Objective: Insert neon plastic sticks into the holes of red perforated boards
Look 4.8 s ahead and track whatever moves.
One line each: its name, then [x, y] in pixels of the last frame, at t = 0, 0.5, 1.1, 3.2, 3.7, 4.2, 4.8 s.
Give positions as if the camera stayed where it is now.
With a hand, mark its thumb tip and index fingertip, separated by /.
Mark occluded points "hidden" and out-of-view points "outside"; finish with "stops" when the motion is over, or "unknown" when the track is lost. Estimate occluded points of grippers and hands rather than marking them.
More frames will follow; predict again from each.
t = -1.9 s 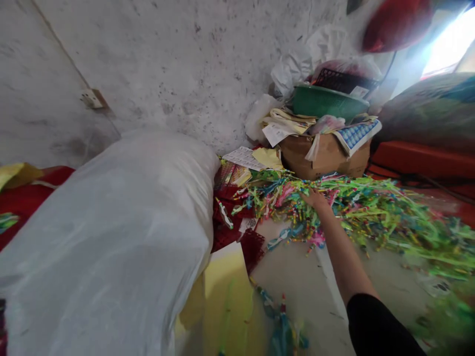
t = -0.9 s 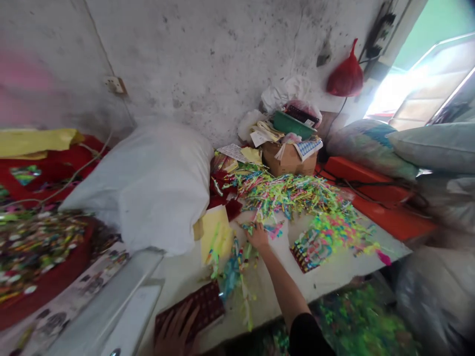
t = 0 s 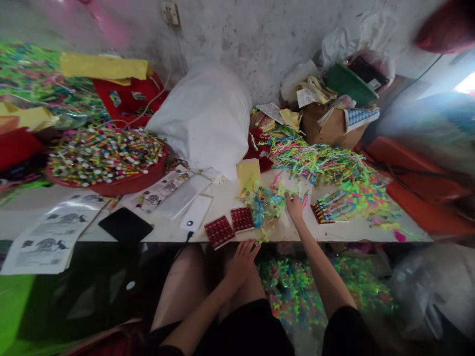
red perforated board: [219, 232] [219, 232] [218, 229] [219, 225] [218, 224] [218, 235] [228, 239]
bunch of neon plastic sticks: [264, 206] [261, 206] [264, 199] [255, 200] [261, 201] [263, 199] [250, 196]
left hand: [251, 256]/[260, 245] [247, 236]/[247, 228] [233, 243]/[230, 229] [237, 246]/[237, 228] [238, 232]/[241, 219] [240, 230]/[235, 217] [230, 223]/[231, 215]
right hand: [287, 190]/[286, 197] [267, 219]/[265, 205] [252, 207]/[252, 208] [245, 201]/[246, 211] [258, 217]/[265, 211] [270, 202]/[271, 203] [247, 201]/[249, 210]

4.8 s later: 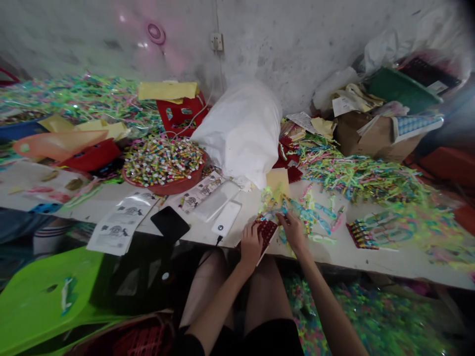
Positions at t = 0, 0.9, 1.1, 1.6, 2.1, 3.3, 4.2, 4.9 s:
bunch of neon plastic sticks: [284, 209] [296, 211] stops
blue-green neon plastic stick: hidden [265, 210] [265, 208] [261, 204] stops
left hand: [259, 233]/[259, 224] [258, 220]/[256, 221] [258, 220]/[256, 221] [258, 219]/[255, 221] [256, 221]/[254, 220] [256, 236]/[251, 226] [258, 235]/[252, 224] [259, 232]/[253, 222]
right hand: [279, 214]/[279, 222] [278, 219]/[275, 217] [298, 225]/[294, 223] [307, 235]/[303, 234] [309, 235]/[314, 234] [260, 220]/[262, 229] [256, 219]/[261, 223] [276, 219]/[278, 219]

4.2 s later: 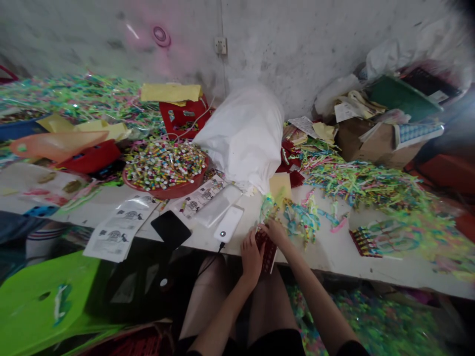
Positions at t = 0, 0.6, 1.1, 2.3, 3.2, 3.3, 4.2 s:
red perforated board: [266, 263] [268, 256] [267, 248] [267, 252] [264, 252] [264, 251] [263, 248]
red perforated board: [266, 241] [270, 231] [270, 225] [267, 234] [266, 235] [266, 234] [269, 226]
blue-green neon plastic stick: [266, 209] [263, 206] [263, 201] stops
left hand: [262, 241]/[255, 229] [263, 237]/[256, 228] [263, 232]/[257, 223] [263, 231]/[256, 224] [257, 227]/[255, 227] [257, 227]/[255, 226] [255, 242]/[253, 234]
right hand: [259, 224]/[264, 228] [280, 225]/[281, 224] [290, 225]/[288, 223] [265, 223]/[265, 228] [259, 221]/[261, 223] [259, 221]/[260, 225] [291, 226]/[289, 223]

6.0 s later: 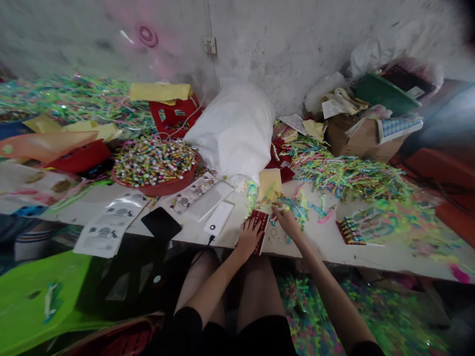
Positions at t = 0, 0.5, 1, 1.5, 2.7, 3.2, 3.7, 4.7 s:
right hand: [272, 207]/[271, 206] [268, 205]/[267, 209] [256, 208]/[256, 209] [257, 210]/[256, 212] [257, 208]/[257, 211] [263, 193]/[269, 196] [265, 198]/[265, 201] [261, 211]/[263, 217]

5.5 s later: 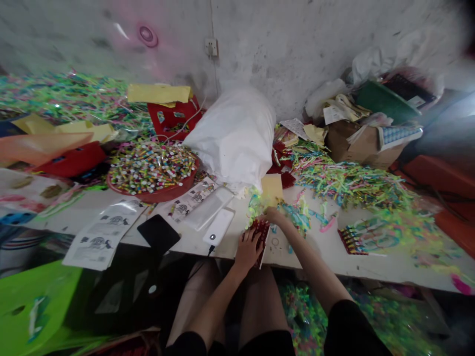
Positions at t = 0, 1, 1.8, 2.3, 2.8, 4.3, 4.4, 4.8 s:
right hand: [257, 219]/[264, 222] [271, 208]/[270, 212] [268, 217]/[267, 217] [267, 217]/[265, 219] [264, 222]/[264, 226] [274, 219]/[273, 217] [284, 217]/[278, 212] [281, 208]/[275, 207]

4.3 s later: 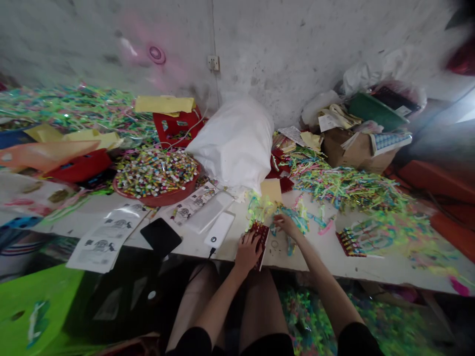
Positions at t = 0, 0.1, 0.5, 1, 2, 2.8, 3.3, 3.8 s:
right hand: [274, 222]/[272, 220] [283, 219]/[278, 215] [281, 211]/[274, 210] [279, 214]/[279, 216] [266, 225]/[269, 226] unknown

